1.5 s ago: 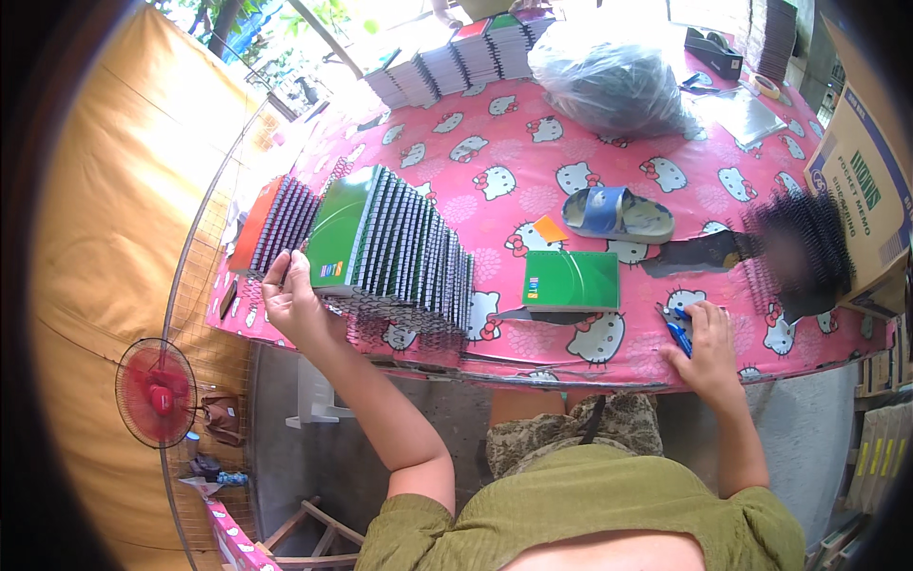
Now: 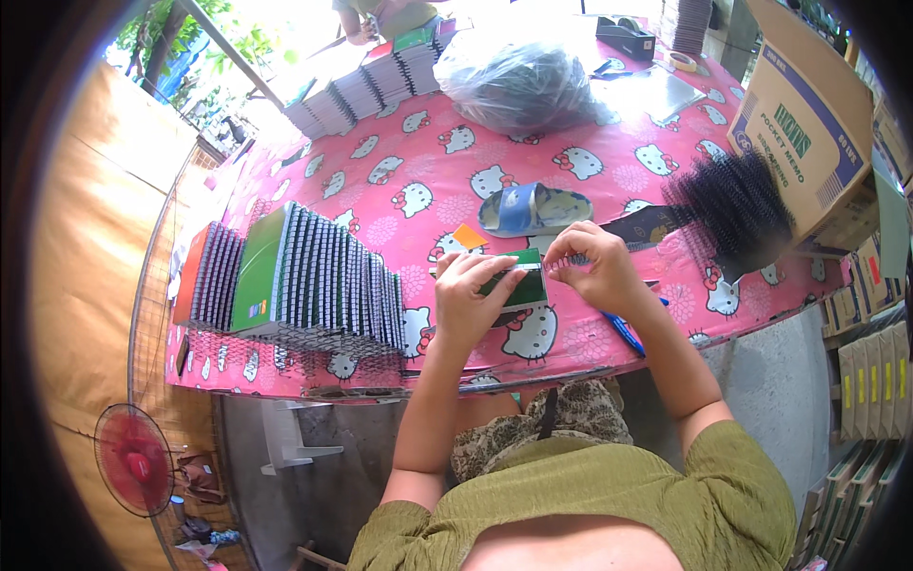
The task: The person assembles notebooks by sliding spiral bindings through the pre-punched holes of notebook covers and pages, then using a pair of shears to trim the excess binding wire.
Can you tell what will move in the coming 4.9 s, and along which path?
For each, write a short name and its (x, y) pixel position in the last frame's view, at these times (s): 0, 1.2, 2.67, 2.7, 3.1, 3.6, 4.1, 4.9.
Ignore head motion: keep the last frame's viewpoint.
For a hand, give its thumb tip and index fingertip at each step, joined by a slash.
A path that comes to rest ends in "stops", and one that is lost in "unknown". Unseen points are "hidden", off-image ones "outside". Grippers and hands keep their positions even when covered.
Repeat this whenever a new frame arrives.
blue slide sandal: (535, 211) (535, 211) (488, 223) (490, 217) (552, 209) stops
blue-handled cutters: (623, 328) (623, 328) (623, 328) (623, 328) (623, 328) (550, 334) (584, 307) (619, 309)
green notebook: (511, 280) (510, 284) (506, 270) (505, 267) (482, 255) (509, 279) (500, 283) (268, 261)
black spiral binding coil: (568, 264) (550, 271) (509, 255) (506, 254) (484, 246) (515, 276) (502, 278) (297, 262)
left hand: (520, 273)/(512, 258) (511, 281)/(510, 264) (460, 267)/(446, 243) (460, 269)/(447, 246) (468, 269)/(452, 259) (512, 313)/(503, 307) (498, 316)/(485, 310) (208, 315)/(237, 285)
right hand: (553, 270)/(553, 258) (535, 260)/(539, 255) (535, 220)/(515, 197) (541, 215)/(523, 192) (607, 284)/(615, 244) (549, 350)/(550, 314) (585, 329)/(584, 301) (276, 218)/(281, 189)

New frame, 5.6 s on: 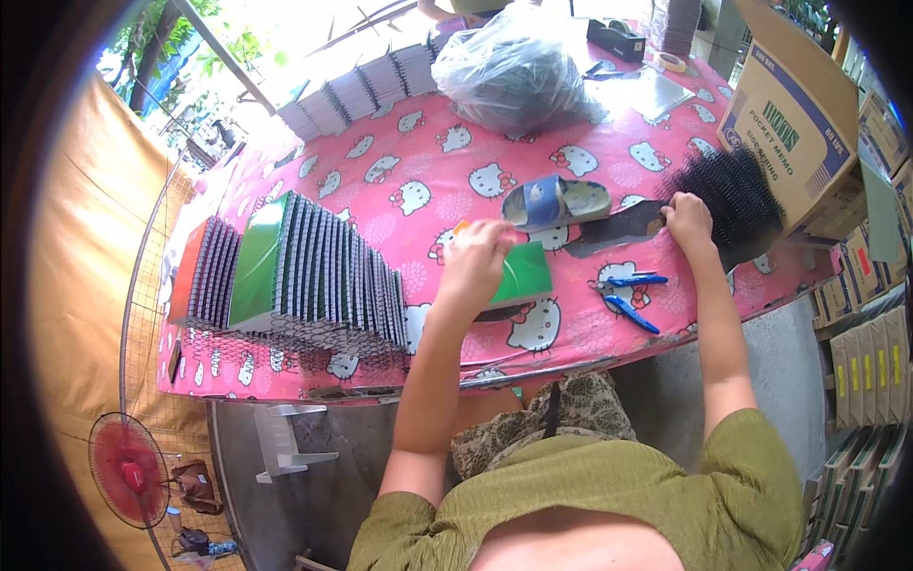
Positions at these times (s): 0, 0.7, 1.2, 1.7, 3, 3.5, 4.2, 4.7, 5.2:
blue slide sandal: (556, 204) (556, 204) (556, 204) (556, 204) (577, 205) (528, 196) (579, 189) stops
blue-handled cutters: (626, 295) (626, 295) (626, 295) (626, 295) (626, 295) (626, 295) (626, 295) (566, 311) (573, 342)
green notebook: (514, 274) (510, 273) (513, 275) (512, 282) (513, 277) (504, 270) (504, 265) (510, 249) (521, 254)
black spiral binding coil: hidden (564, 245) (551, 259) (539, 266) (565, 266) (506, 255) (506, 244) (517, 245) (534, 250)
left hand: (505, 245)/(502, 229) (511, 268)/(506, 253) (513, 270)/(505, 257) (510, 275)/(508, 259) (522, 272)/(502, 257) (481, 267)/(456, 243) (467, 264)/(451, 256) (508, 287)/(497, 286) (511, 302)/(498, 316)
right hand: (664, 214)/(676, 207) (553, 256)/(550, 239) (539, 267)/(541, 252) (528, 272)/(536, 258) (588, 238)/(566, 205) (552, 228)/(525, 205) (607, 229)/(613, 201) (564, 332)/(569, 289) (556, 327)/(539, 343)

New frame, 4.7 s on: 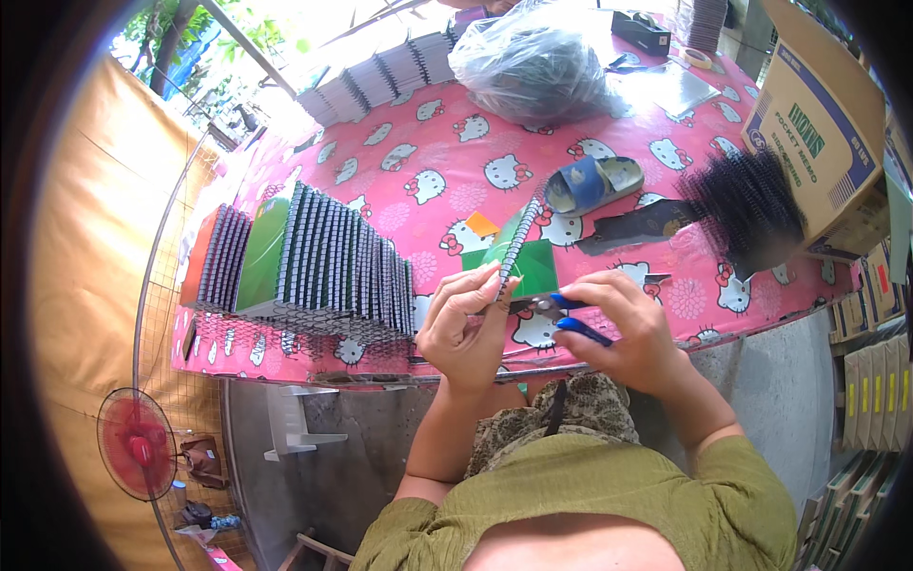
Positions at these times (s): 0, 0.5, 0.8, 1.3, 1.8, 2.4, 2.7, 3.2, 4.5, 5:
blue slide sandal: (593, 184) (593, 184) (593, 184) (593, 184) (593, 184) (593, 184) (593, 184) (593, 184) (588, 165) (584, 228)
blue-handled cutters: (566, 314) (569, 349) (643, 256) (637, 296) stops
green notebook: (514, 246) (524, 252) (235, 252) (262, 251) stops
black spiral binding coil: (519, 243) (536, 249) (190, 241) hidden hidden hidden hidden hidden hidden hidden
black spiral binding coil: hidden hidden hidden hidden hidden (595, 249) (579, 260) (563, 268) (579, 264) (563, 271)
left hand: (509, 285)/(497, 285) (510, 301)/(495, 316) (206, 307)/(211, 327) (223, 280)/(211, 284) (514, 252)/(511, 235) (527, 267)/(522, 256) (530, 269)/(522, 259) (524, 274)/(515, 257) (537, 277)/(512, 260) (532, 273)/(502, 248)
right hand: (565, 335)/(572, 290) (554, 330)/(538, 345) (622, 270)/(632, 243) (642, 253)/(654, 233) (683, 189)/(685, 186) (569, 256)/(571, 242) (560, 266)/(558, 253) (544, 267)/(554, 256) (626, 188)/(618, 168) (586, 248)/(576, 229)

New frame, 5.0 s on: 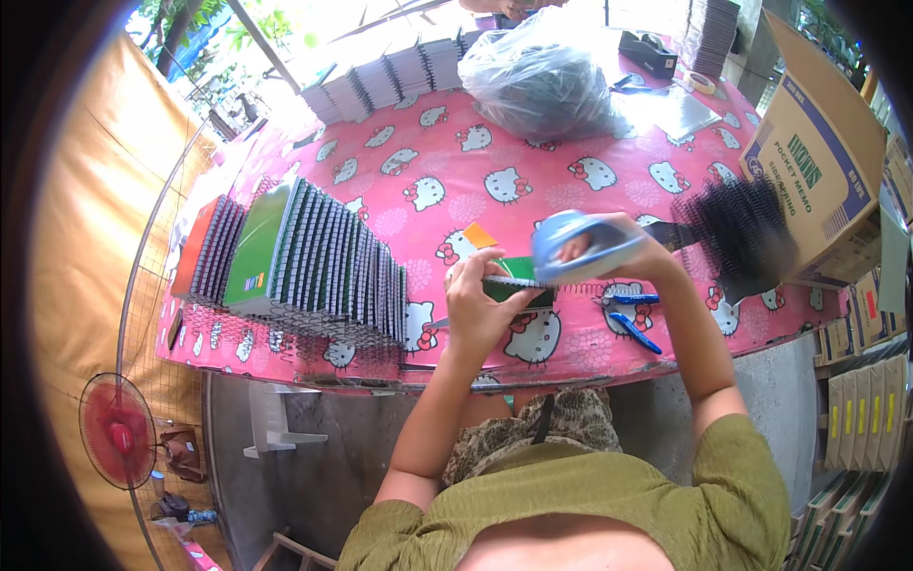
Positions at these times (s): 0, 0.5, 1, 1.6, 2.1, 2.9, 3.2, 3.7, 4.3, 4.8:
blue slide sandal: (585, 247) (549, 246) (529, 235) (507, 230) (591, 193) stops
blue-handled cutters: (628, 314) (628, 314) (628, 314) (628, 314) (623, 308) (533, 328) (535, 333) (638, 308) stops
green notebook: (514, 290) (515, 290) (508, 289) (513, 283) (509, 261) (508, 251) (500, 257) (453, 319) (262, 238) (257, 243)
black spiral binding coil: (559, 287) (552, 281) (520, 274) (513, 268) (507, 248) (510, 247) (502, 253) hidden hidden hidden
left hand: (529, 287)/(501, 260) (520, 281)/(498, 254) (503, 279)/(472, 253) (469, 278)/(458, 256) (483, 274)/(469, 264) (494, 299)/(484, 297) (486, 298)/(473, 296) (424, 329)/(422, 308) (213, 276)/(244, 252) (348, 407)/(344, 343)
right hand: (583, 265)/(575, 246) (581, 259)/(561, 238) (561, 249)/(542, 225) (552, 233)/(536, 211) (617, 317)/(630, 270) (533, 343)/(539, 311) (546, 340)/(545, 319) (479, 319)/(428, 276) (283, 187)/(289, 165) (658, 221)/(681, 216)

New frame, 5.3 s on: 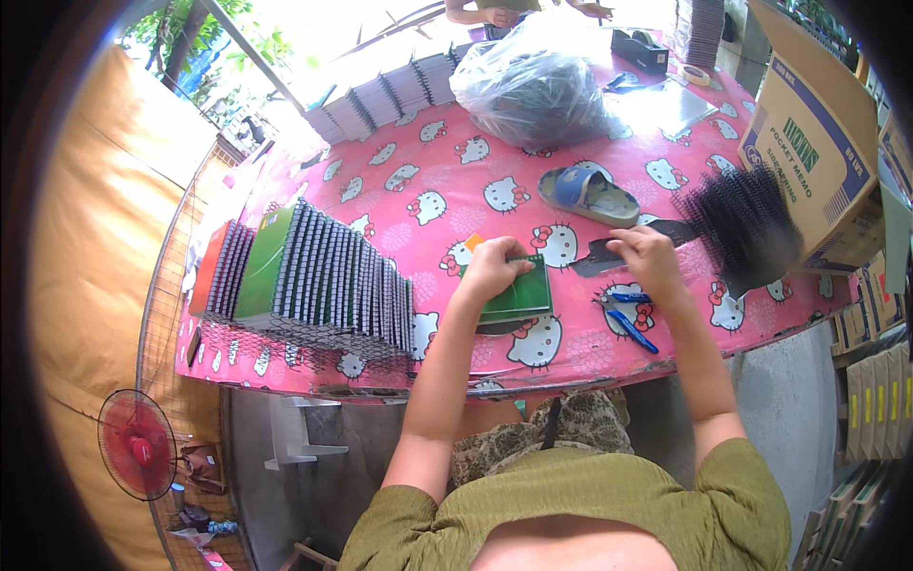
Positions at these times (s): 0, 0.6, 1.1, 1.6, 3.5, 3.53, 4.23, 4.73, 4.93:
blue slide sandal: (588, 196) (588, 196) (588, 196) (588, 196) (506, 247) (506, 237) (589, 204) stops
blue-handled cutters: (625, 313) (625, 313) (625, 313) (625, 313) (625, 313) (625, 313) (612, 322) (505, 320) (523, 339)
green notebook: (514, 287) (517, 288) (518, 290) (522, 292) (515, 291) (514, 285) (495, 265) (519, 267) (513, 268)
black spiral binding coil: (616, 246) (572, 269) (563, 270) (555, 273) (527, 276) (521, 271) (497, 257) (521, 260) (520, 265)
left hand: (528, 266)/(520, 255) (537, 278)/(529, 266) (535, 283)/(523, 266) (530, 281)/(522, 268) (484, 282)/(470, 262) (482, 282)/(469, 261) (489, 279)/(473, 274) (499, 298)/(492, 288) (497, 303)/(492, 301)
right hand: (616, 245)/(618, 235) (565, 271)/(562, 259) (550, 278)/(557, 265) (541, 275)/(553, 265) (545, 253)/(523, 225) (543, 252)/(522, 225) (620, 333)/(628, 291) (536, 337)/(542, 297) (541, 336)/(534, 329)

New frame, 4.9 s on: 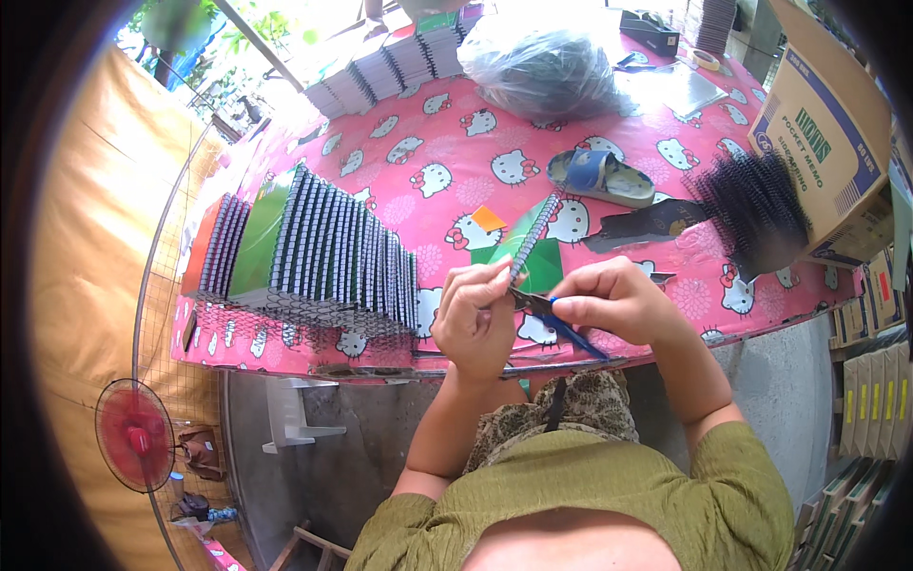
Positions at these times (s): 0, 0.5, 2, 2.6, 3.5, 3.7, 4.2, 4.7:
blue slide sandal: (601, 178) (601, 178) (601, 178) (601, 178) (601, 178) (591, 173) (580, 221) (550, 203)
blue-handled cutters: (559, 317) (620, 291) (633, 299) stops
green notebook: (525, 243) (259, 233) stops
green notebook: (539, 267) (539, 267) (527, 265) (527, 270) (515, 272) (517, 275) (518, 276) (503, 276)
black spiral binding coil: hidden hidden (597, 244) (575, 253) (557, 259) (578, 266) (572, 265) (526, 250)
left hand: (508, 279)/(505, 277) (212, 264)/(211, 288) (520, 248)/(523, 243) (540, 257)/(531, 246) (533, 266)/(525, 251) (536, 271)/(525, 257) (545, 269)/(525, 259) (516, 257)/(488, 228)
right hand: (556, 314)/(547, 307) (622, 300)/(633, 275) (584, 255)/(587, 240) (565, 257)/(566, 246) (550, 258)/(559, 255) (606, 189)/(617, 170) (596, 243)/(588, 213) (580, 223)/(560, 193)

